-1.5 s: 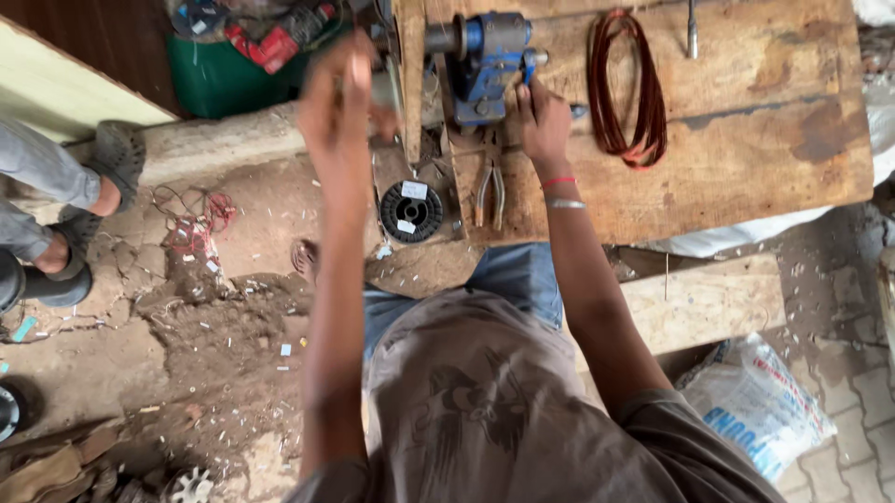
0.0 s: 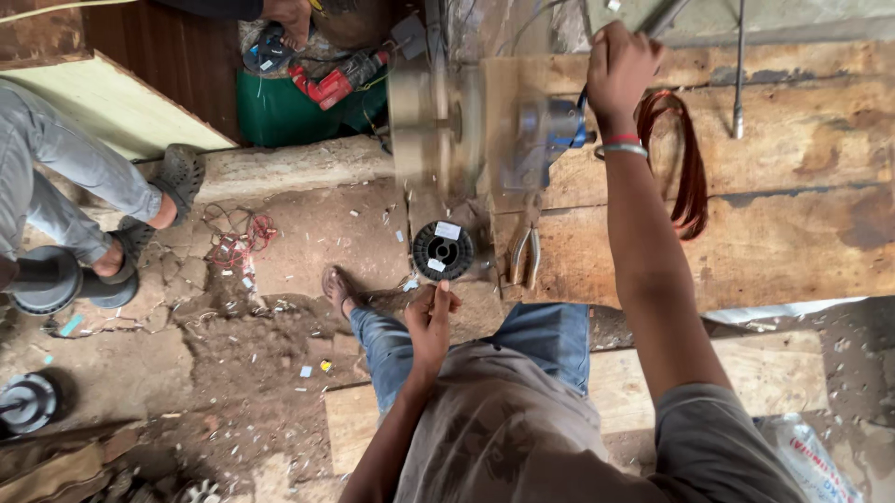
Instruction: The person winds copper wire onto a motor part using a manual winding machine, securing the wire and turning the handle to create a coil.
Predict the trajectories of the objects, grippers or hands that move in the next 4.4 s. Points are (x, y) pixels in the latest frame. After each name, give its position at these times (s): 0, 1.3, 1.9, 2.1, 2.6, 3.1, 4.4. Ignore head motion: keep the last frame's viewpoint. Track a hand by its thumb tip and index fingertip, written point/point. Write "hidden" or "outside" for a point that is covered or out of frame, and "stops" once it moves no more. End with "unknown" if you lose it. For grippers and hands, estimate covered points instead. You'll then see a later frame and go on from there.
blue crank with black handle: (593, 84) (596, 60) (618, 197) (652, 102) (587, 137) (647, 141) hidden
right hand: (608, 28)/(604, 29) (607, 43)/(612, 38) (608, 208)/(631, 194) (653, 110)/(657, 91) (587, 139)/(579, 130) (669, 127)/(658, 124) unknown

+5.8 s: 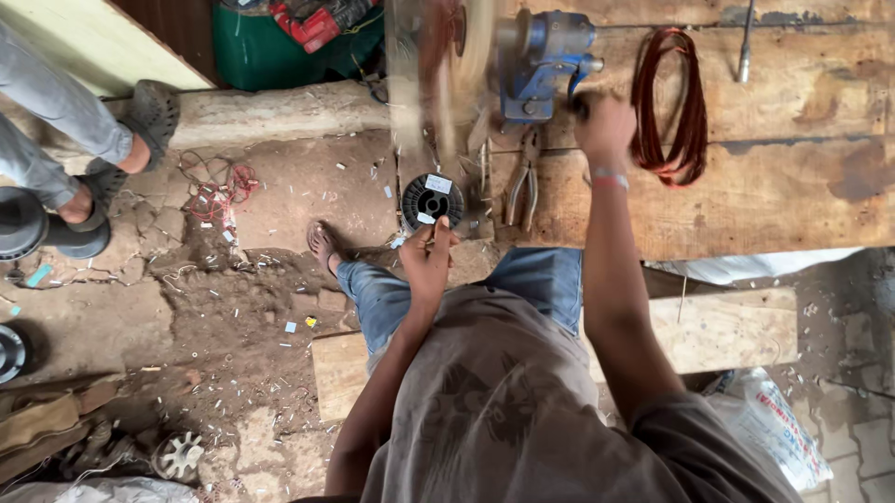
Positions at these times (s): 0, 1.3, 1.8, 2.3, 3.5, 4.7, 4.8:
blue crank with black handle: (580, 102) (628, 122) (607, 3) (621, 130) (656, 60) outside outside
wooden winding frame with pegs: (456, 49) (475, 46) (459, 35) (469, 30) (474, 27) (471, 27) (463, 32)
copper wire coil: (436, 42) (441, 58) (439, 27) (454, 28) (445, 30) (446, 11) (448, 17)
right hand: (582, 108)/(588, 103) (637, 120)/(634, 121) outside (629, 124)/(626, 123) (686, 52)/(672, 43) outside outside

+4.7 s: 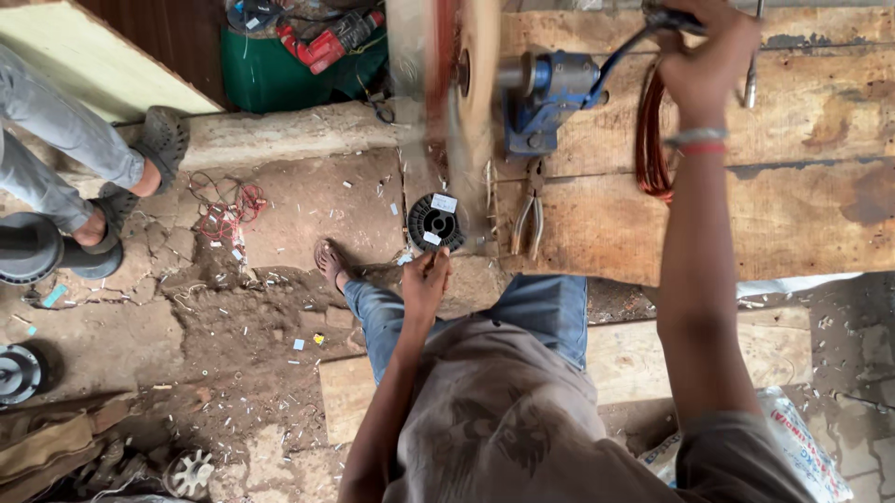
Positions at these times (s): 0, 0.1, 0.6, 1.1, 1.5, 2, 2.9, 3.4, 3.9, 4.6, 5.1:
blue crank with black handle: (657, 20) (625, 12) (605, 179) (642, 4) (588, 150) (672, 40) (586, 138) (604, 222) stops
wooden winding frame with pegs: (467, 77) (460, 76) (469, 79) (469, 75) (469, 84) (474, 79) (486, 68) (493, 86) (494, 89) (488, 186) (488, 186)
copper wire coil: (442, 63) (445, 62) (456, 77) (439, 78) (452, 101) (444, 89) (460, 60) (461, 79) (459, 92) (454, 120) (454, 120)
left hand: (446, 251)/(449, 272) (446, 251)/(448, 274) (451, 253)/(454, 274) (445, 247)/(449, 271) (445, 249)/(451, 274) (433, 247)/(448, 272) (440, 209)/(447, 242) (435, 100)/(467, 40) (467, 67)/(460, 58) (420, 79)/(414, 71) (422, 84)/(422, 78)
right hand: (668, 34)/(664, 6) (638, 23)/(636, 1) (610, 170)/(605, 170) (648, 15)/outside (581, 149)/(587, 141) (661, 42)/(660, 25) (570, 166)/(586, 129) (551, 80)/(541, 60) unknown

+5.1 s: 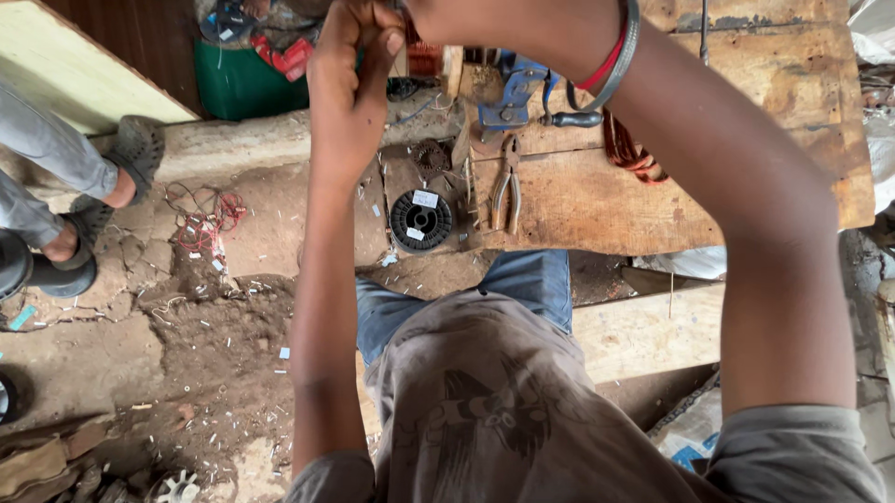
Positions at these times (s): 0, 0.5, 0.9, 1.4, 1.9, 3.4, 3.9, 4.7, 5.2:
copper wire coil: (424, 59) (424, 59) (424, 59) (424, 59) (424, 59) hidden (388, 40) (356, 171) (458, 176)
left hand: (391, 38)/(390, 29) (385, 42)/(381, 39) (430, 96)/(430, 100) (343, 140)/(307, 133) (412, 109)/(422, 115) unknown

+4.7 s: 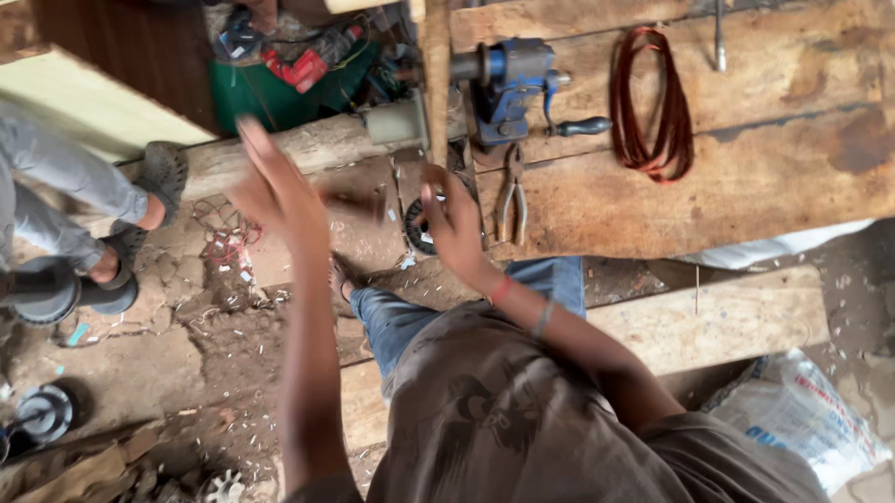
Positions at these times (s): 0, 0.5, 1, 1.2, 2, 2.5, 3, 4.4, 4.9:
blue crank with black handle: (562, 129) (562, 129) (562, 129) (562, 129) (562, 129) (562, 129) (562, 129) (556, 123) (588, 98)
wooden winding frame with pegs: (435, 70) (435, 70) (435, 70) (435, 70) (435, 70) (435, 70) (435, 70) (425, 84) (426, 102)
copper wire coil: (352, 204) (452, 209) (401, 231) (450, 232) (466, 245) (425, 237) (439, 238) (648, 115) (648, 115)
left hand: (262, 139)/(297, 172) (438, 214)/(437, 212) (443, 224)/(437, 220) (446, 213)/(439, 212) (446, 224)/(460, 212) (442, 247)/(462, 235) (389, 236)/(374, 228) (427, 241)/(443, 264) (433, 246)/(446, 261)
right hand: (424, 187)/(423, 179) (470, 212)/(468, 208) (473, 214)/(461, 207) (453, 197)/(468, 205) (477, 203)/(483, 213) (478, 240)/(483, 242) (491, 272)/(490, 264) (543, 105)/(548, 128) (585, 60)/(585, 88)

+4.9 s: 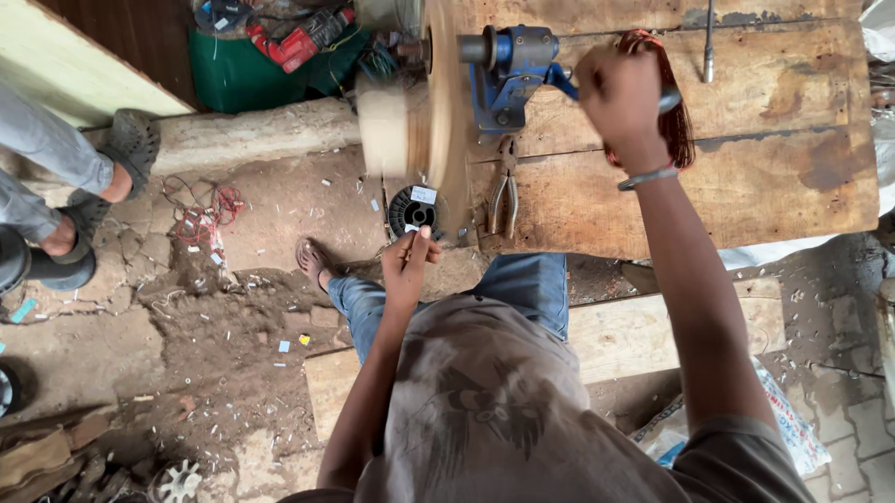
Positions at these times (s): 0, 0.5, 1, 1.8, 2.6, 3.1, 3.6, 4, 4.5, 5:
blue crank with black handle: (587, 94) (575, 20) (551, 103) outside (621, 49) (564, 69) (609, 85) outside (585, 141) outside
wooden winding frame with pegs: (434, 77) (432, 71) (428, 60) (430, 58) (435, 58) (432, 47) (441, 54) (432, 47) (437, 66) (431, 44)
copper wire coil: hidden hidden hidden hidden (422, 77) (418, 48) (411, 60) (422, 59) (410, 82) (416, 55)
left hand: (424, 231)/(436, 248) (424, 227)/(437, 245) (426, 239)/(437, 254) (426, 236)/(437, 254) (426, 241)/(436, 260) (423, 238)/(433, 255) (428, 244)/(438, 262) stops
right hand: (589, 54)/(587, 81) outside (552, 110)/(553, 103) outside (647, 45)/(638, 32) (560, 71)/(566, 65) (643, 83)/(634, 78) (579, 3)/outside (602, 131)/(589, 137) outside

